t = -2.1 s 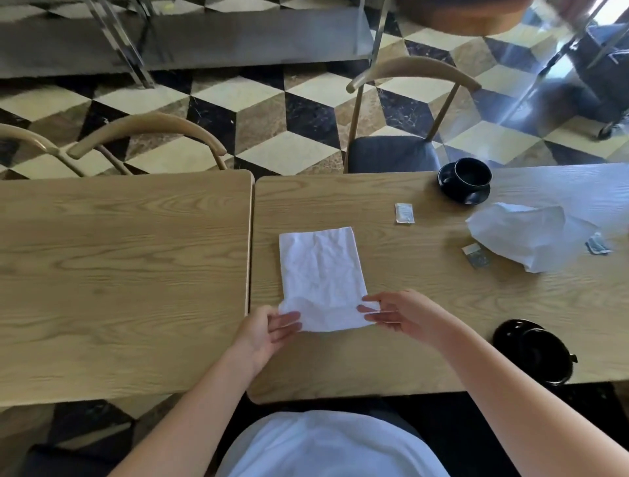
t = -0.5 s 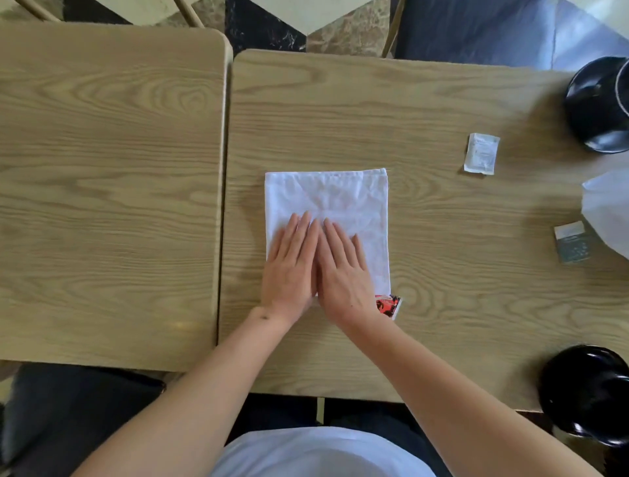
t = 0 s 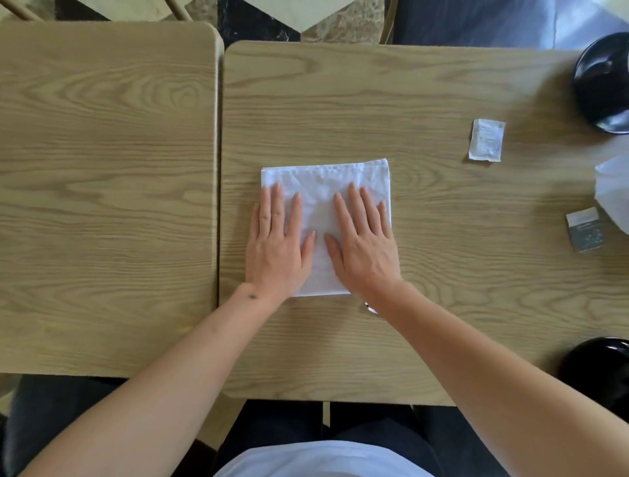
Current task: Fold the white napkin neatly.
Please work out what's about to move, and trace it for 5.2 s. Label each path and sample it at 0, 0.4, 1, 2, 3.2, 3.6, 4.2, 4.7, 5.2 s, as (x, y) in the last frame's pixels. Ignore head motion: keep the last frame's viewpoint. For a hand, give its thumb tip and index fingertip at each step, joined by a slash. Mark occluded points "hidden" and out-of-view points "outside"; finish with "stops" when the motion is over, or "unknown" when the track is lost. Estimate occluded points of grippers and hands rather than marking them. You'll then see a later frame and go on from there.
white cloth napkin: (324, 228) (326, 230) (330, 232) (363, 208) (363, 243) (361, 238) (360, 238) (358, 238) (364, 238)
left hand: (310, 230)/(291, 194) (309, 216)/(296, 178) (276, 264)/(278, 265) (307, 247)/(301, 253) (314, 257)/(312, 234) (298, 215)/(294, 230) (337, 244)/(332, 209) (292, 225)/(295, 236) (338, 229)/(341, 199)
right hand: (332, 233)/(343, 193) (337, 218)/(343, 179) (353, 178)/(349, 147) (429, 185)/(435, 193) (423, 243)/(420, 246) (418, 227)/(420, 242) (358, 242)/(364, 208) (422, 228)/(426, 235) (355, 229)/(359, 200)

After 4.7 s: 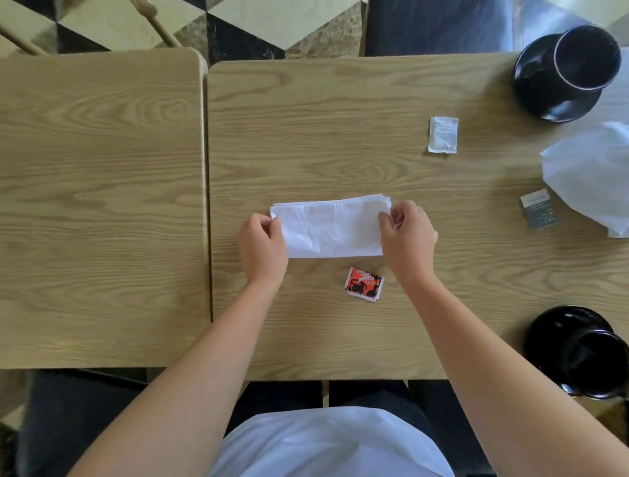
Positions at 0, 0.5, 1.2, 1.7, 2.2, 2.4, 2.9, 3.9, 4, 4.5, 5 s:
white cloth napkin: (331, 227) (336, 227) (332, 230) (332, 230) (330, 230) (331, 230) (334, 232) (341, 269) (342, 269) (342, 253) (341, 250)
left hand: (272, 219)/(275, 229) (312, 219)/(313, 193) (299, 216)/(296, 196) (314, 220)/(308, 189) (309, 223)/(297, 187) (309, 224)/(298, 189) (299, 224)/(280, 203) (325, 285)/(292, 258) (318, 284)/(297, 253) (308, 280)/(324, 263) (313, 278)/(328, 274)
right hand: (387, 215)/(391, 221) (328, 220)/(331, 194) (328, 219)/(323, 201) (327, 216)/(322, 190) (353, 210)/(347, 181) (355, 209)/(350, 181) (356, 214)/(365, 196) (359, 301)/(360, 296) (365, 297)/(365, 286) (384, 296)/(359, 264) (366, 275)/(356, 267)

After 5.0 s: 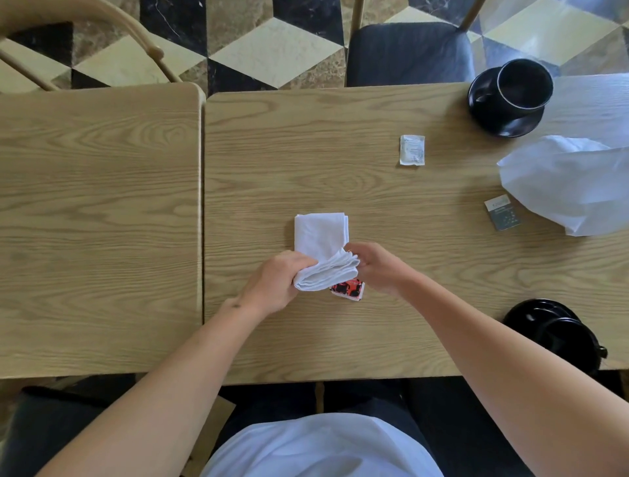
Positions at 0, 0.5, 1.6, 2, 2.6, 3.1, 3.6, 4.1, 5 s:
white cloth napkin: (324, 252) (322, 242) (315, 242) (317, 240) (313, 243) (321, 240) (360, 270) (463, 345) (459, 339)
left hand: (298, 278)/(312, 275) (299, 232)/(299, 248) (297, 223)/(291, 233) (312, 217)/(318, 194) (309, 215)/(308, 191) (296, 240)/(291, 250) (344, 279)/(343, 260) (433, 349)/(440, 337) (432, 311)/(415, 320)
right hand: (347, 274)/(338, 267) (335, 242)/(341, 259) (315, 222)/(321, 200) (311, 224)/(319, 194) (315, 224)/(319, 196) (339, 248)/(350, 259) (384, 276)/(383, 281) (491, 363)/(484, 354) (478, 359)/(486, 358)

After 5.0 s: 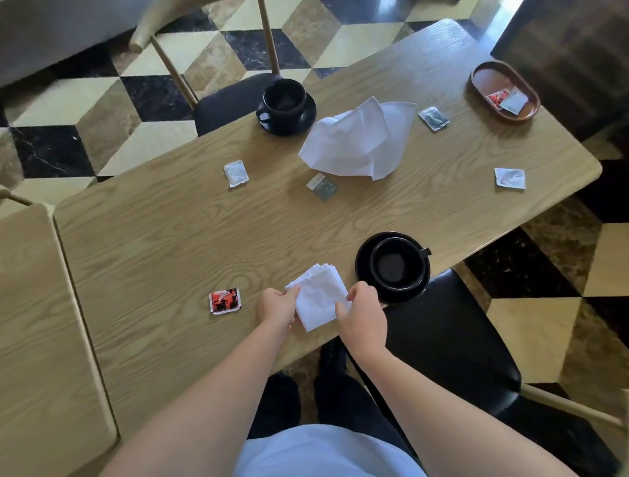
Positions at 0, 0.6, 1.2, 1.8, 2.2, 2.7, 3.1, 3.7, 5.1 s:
white cloth napkin: (358, 140) (358, 140) (361, 146) (355, 157) (277, 56) (99, 111) (82, 203) outside (187, 271)
left hand: (297, 286)/(286, 300) (313, 309)/(299, 277) (310, 197)/(310, 195) (337, 108)/(337, 97) outside outside outside outside (51, 338)/(60, 340)
right hand: (343, 304)/(348, 301) (320, 310)/(311, 276) (388, 130)/(422, 121) (341, 107)/(338, 100) outside (143, 9)/(165, 31) (133, 99)/(145, 108) outside (247, 239)/(245, 240)

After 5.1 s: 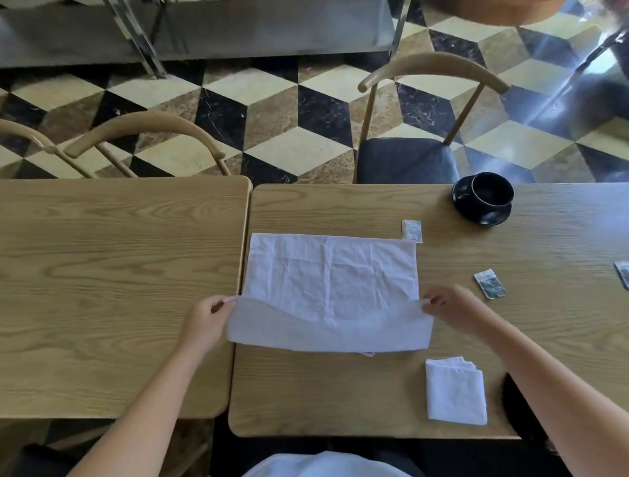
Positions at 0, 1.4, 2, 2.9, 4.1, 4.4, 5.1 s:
white cloth napkin: (331, 293) (334, 274) (334, 275) (331, 277) (331, 274) (331, 269) (336, 145)
left hand: (234, 301)/(239, 307) (252, 283)/(243, 297) (291, 291)/(282, 275) (282, 279)/(279, 256) (395, 291)/(400, 299) (392, 276)/(404, 283) (279, 83)/(288, 71)
right hand: (425, 308)/(421, 306) (408, 281)/(416, 287) (371, 286)/(380, 271) (382, 282)/(388, 257) (400, 258)/(400, 256) (390, 223)/(386, 229) (411, 54)/(395, 59)

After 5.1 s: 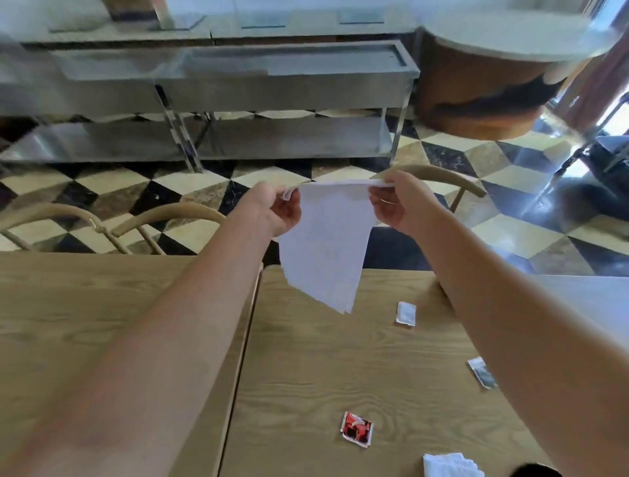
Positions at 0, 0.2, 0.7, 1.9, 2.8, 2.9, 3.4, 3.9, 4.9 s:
white cloth napkin: (328, 241) (340, 209) (319, 360) (315, 344) (314, 345) (314, 345) (314, 344) (314, 344) (325, 392)
left hand: (288, 198)/(294, 191) (293, 194)/(298, 192) (288, 431)/(290, 429) (279, 316)/(277, 321) (310, 358)/(305, 333) (310, 354)/(304, 332) (310, 337)/(304, 317) (292, 348)/(283, 332) (284, 417)/(278, 416)
right hand: (381, 183)/(371, 185) (394, 183)/(385, 187) (385, 422)/(387, 422) (344, 313)/(350, 318) (319, 354)/(319, 331) (319, 353)/(321, 330) (317, 353)/(320, 331) (328, 354)/(333, 331) (372, 432)/(373, 426)

